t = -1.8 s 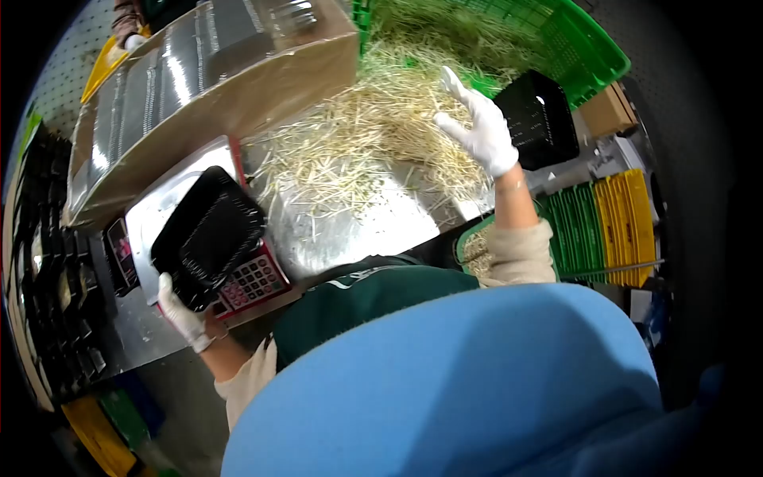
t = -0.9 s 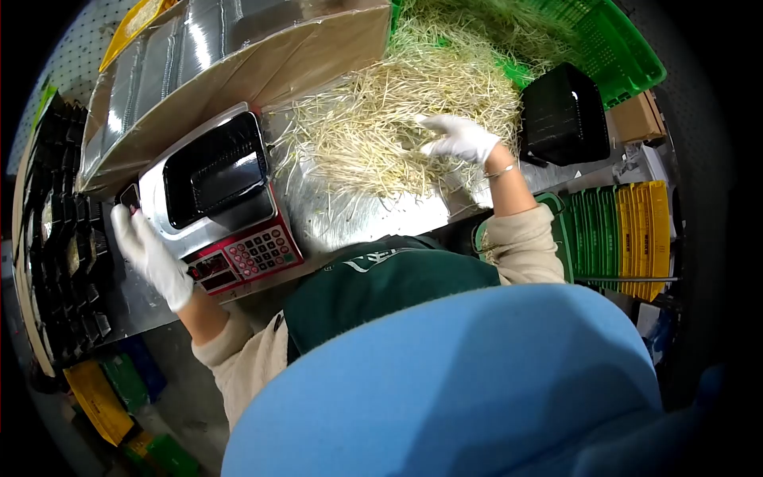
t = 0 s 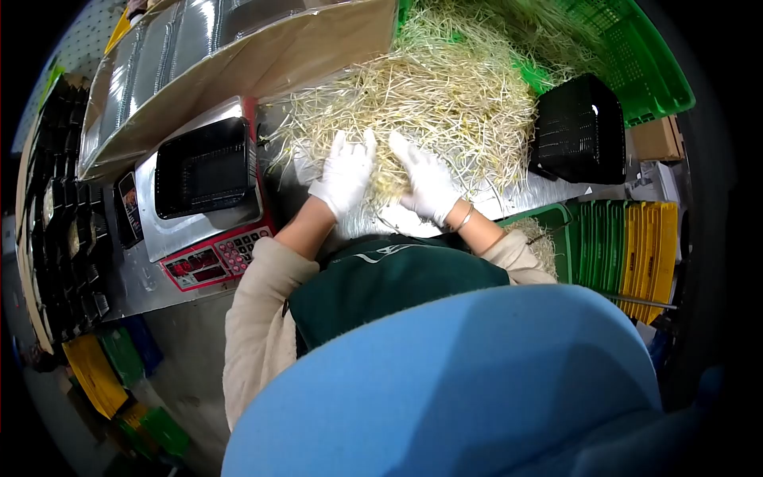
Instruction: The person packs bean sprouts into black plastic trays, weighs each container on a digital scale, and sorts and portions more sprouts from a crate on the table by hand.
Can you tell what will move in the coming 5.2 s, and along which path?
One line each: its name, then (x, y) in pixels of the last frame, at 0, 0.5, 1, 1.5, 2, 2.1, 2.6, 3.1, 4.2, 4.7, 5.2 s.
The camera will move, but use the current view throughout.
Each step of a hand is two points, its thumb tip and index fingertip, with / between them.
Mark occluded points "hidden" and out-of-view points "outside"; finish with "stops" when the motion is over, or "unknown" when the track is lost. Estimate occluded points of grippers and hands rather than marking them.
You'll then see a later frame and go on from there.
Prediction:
bunch of bean sprouts: hidden hidden (390, 196) (378, 187) (389, 164) (400, 154) (357, 187) (479, 86) (220, 161) stops
loose clump of bean sprouts: hidden hidden hidden hidden hidden hidden hidden hidden (480, 89) (482, 82) (523, 57)
left hand: (362, 171)/(375, 133) (346, 148)/(315, 95) (358, 214)/(376, 187) (362, 211)/(359, 149) (346, 186)/(349, 142) (334, 197)/(343, 158) (345, 214)/(342, 198) (174, 185)/(168, 146) (187, 210)/(172, 183) (368, 203)/(366, 167) (356, 189)/(318, 160)
right hand: (401, 191)/(398, 141) (467, 187)/(484, 134) (410, 163)/(402, 130) (385, 215)/(390, 159) (438, 160)/(414, 134) (447, 157)/(435, 124) (357, 224)/(369, 159) (459, 129)/(463, 80) (494, 123)/(486, 78) (492, 104)/(482, 52) (542, 86)/(554, 43)

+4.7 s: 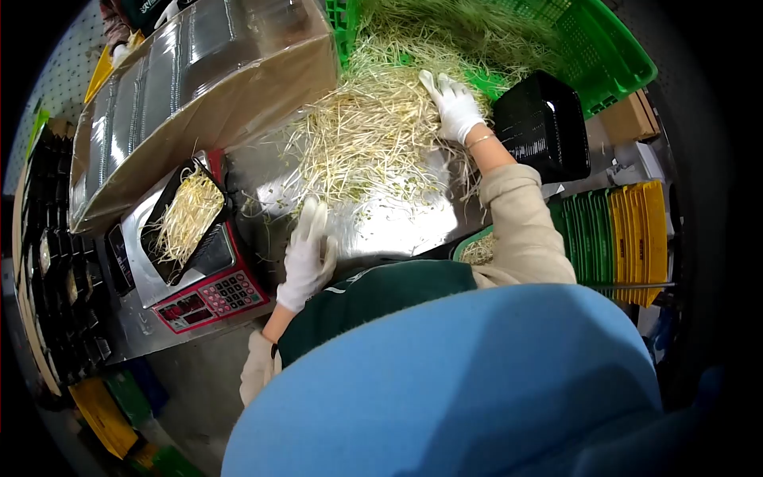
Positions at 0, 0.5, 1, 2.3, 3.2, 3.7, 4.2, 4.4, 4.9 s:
loose clump of bean sprouts: (429, 101) (459, 71) (338, 180) (344, 202) hidden hidden hidden hidden hidden
small handful of sprout scraps: hidden hidden hidden hidden hidden (353, 195) (541, 231) (506, 268) hidden
left hand: (329, 239)/(321, 206) (320, 226)/(281, 204) (343, 245)/(293, 201) (295, 228)/(290, 206) (310, 224)/(286, 201) (301, 227)/(286, 209) (312, 230)/(307, 208) (339, 250)/(333, 215) (341, 184)/(358, 161)
right hand: (444, 121)/(425, 72) (483, 95)/(488, 48) (372, 180)/(357, 144) (404, 172)/(402, 161) (372, 166)/(381, 154) (346, 201)/(346, 176) (548, 238)/(545, 213) (521, 251)/(538, 223) (346, 253)/(346, 189)

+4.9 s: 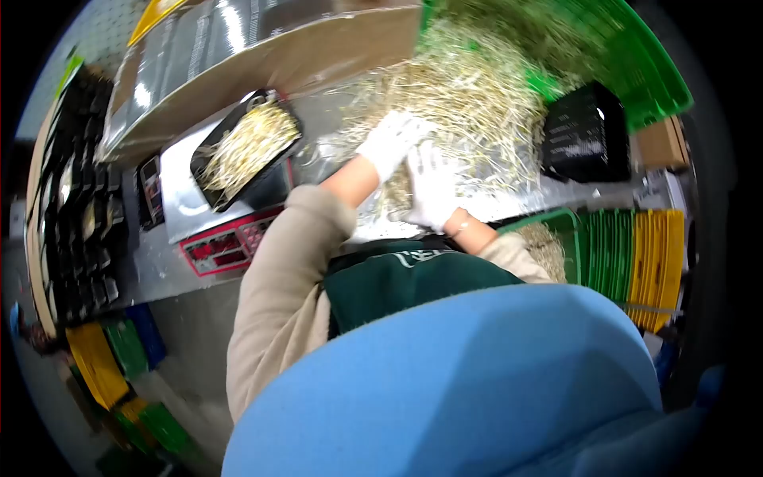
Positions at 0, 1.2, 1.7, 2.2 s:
bunch of bean sprouts: hidden (420, 181) (400, 170) (400, 155)
left hand: (406, 146)/(425, 127) (396, 167)/(425, 154) (363, 198)/(344, 158) (404, 161)/(396, 128)
right hand: (401, 213)/(413, 150) (448, 204)/(455, 164) (441, 148)/(439, 131) (406, 167)/(407, 122)

